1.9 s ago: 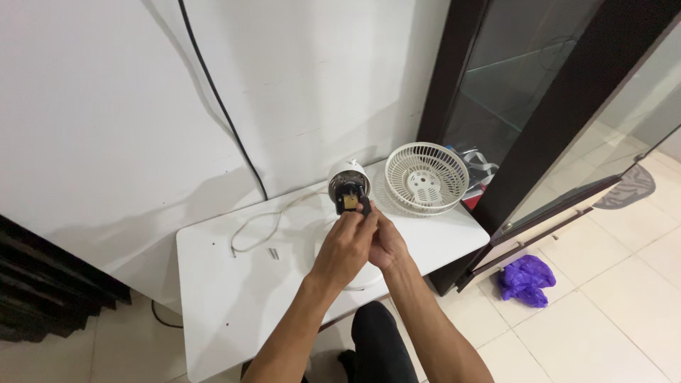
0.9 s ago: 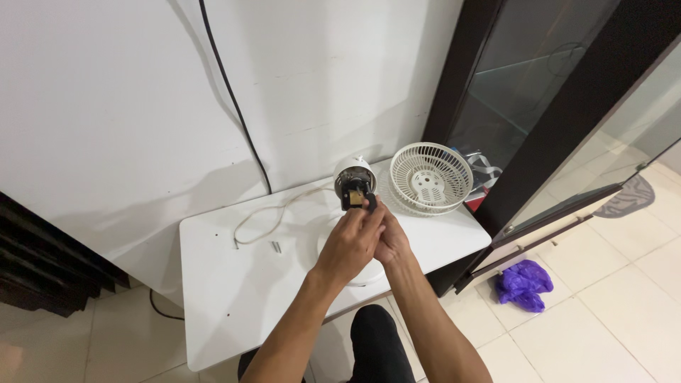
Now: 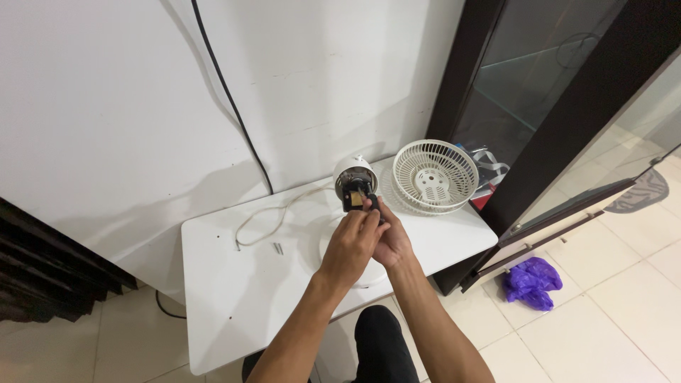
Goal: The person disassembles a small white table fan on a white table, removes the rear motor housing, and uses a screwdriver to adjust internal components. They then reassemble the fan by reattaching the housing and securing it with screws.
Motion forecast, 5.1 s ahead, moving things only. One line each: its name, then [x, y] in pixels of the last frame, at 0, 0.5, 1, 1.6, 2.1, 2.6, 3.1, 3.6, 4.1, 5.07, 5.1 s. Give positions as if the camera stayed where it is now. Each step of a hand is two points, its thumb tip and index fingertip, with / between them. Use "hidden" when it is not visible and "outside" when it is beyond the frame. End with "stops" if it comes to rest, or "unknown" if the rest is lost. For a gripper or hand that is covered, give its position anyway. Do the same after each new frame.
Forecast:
black-handled screwdriver: [373, 202] [374, 203] [374, 204] [381, 206] [376, 196] [373, 196] [386, 197] stops
left hand: [387, 227]/[377, 210] [384, 231]/[387, 214] [387, 232]/[380, 214] [354, 201]/[354, 184] [375, 226]/[395, 211] [385, 225]/[389, 211] [360, 172]/[353, 145] [362, 185]/[363, 164] stops
right hand: [381, 197]/[369, 200] [382, 194]/[369, 202] [381, 198]/[368, 201] [385, 196]/[380, 203] [385, 192]/[368, 201] [374, 210]/[381, 192] [386, 206]/[394, 198] [389, 208]/[387, 196] [392, 208]/[395, 198] stops

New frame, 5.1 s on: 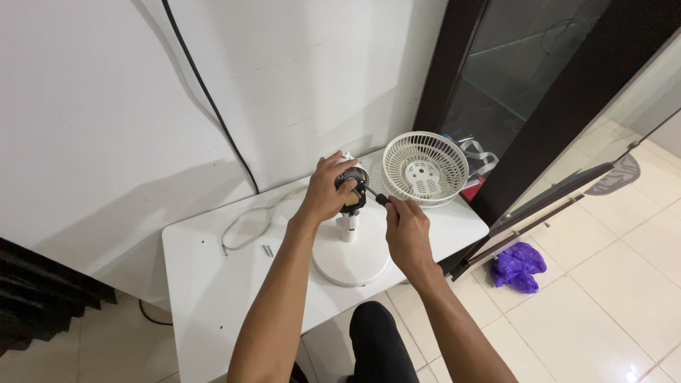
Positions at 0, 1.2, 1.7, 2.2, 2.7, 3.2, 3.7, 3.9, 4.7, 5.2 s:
left hand: [355, 184]/[356, 162] [356, 184]/[357, 163] [356, 184]/[357, 161] [334, 193]/[330, 192] [381, 192]/[384, 202] [377, 194]/[380, 201] [376, 195]/[381, 202] [377, 198]/[384, 201] stops
right hand: [389, 207]/[390, 198] [386, 214]/[390, 199] [389, 214]/[384, 196] [386, 211]/[393, 201] [388, 213]/[390, 198] [396, 212]/[405, 202] [398, 218]/[403, 203] [396, 219]/[406, 206] [402, 217]/[409, 206] [403, 220]/[406, 206]

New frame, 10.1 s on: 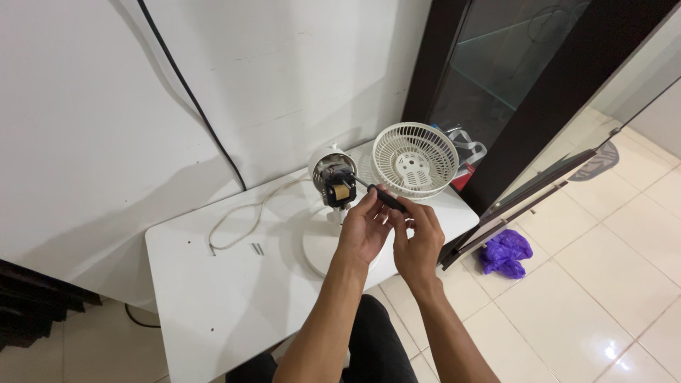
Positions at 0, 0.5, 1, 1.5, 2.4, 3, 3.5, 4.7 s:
left hand: [372, 193]/[380, 190] [375, 196]/[380, 186] [373, 192]/[379, 188] [373, 194]/[379, 185] [366, 191]/[377, 188] [374, 197]/[379, 189] [376, 205]/[382, 185] [378, 207]/[388, 190]

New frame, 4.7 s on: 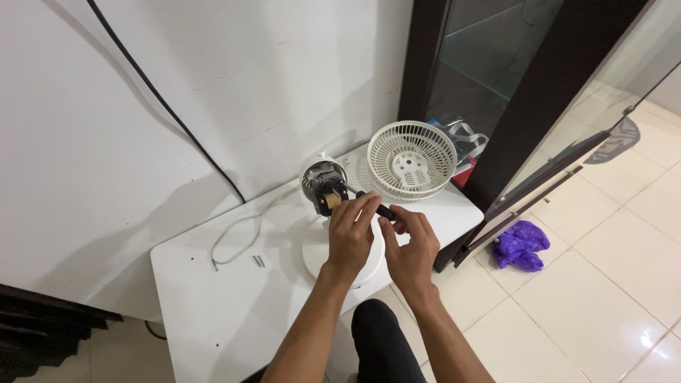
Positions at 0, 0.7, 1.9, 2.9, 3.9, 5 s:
left hand: [368, 212]/[376, 195] [369, 214]/[375, 198] [357, 206]/[366, 208] [356, 197]/[363, 202] [357, 194]/[366, 197] [362, 200]/[368, 197]

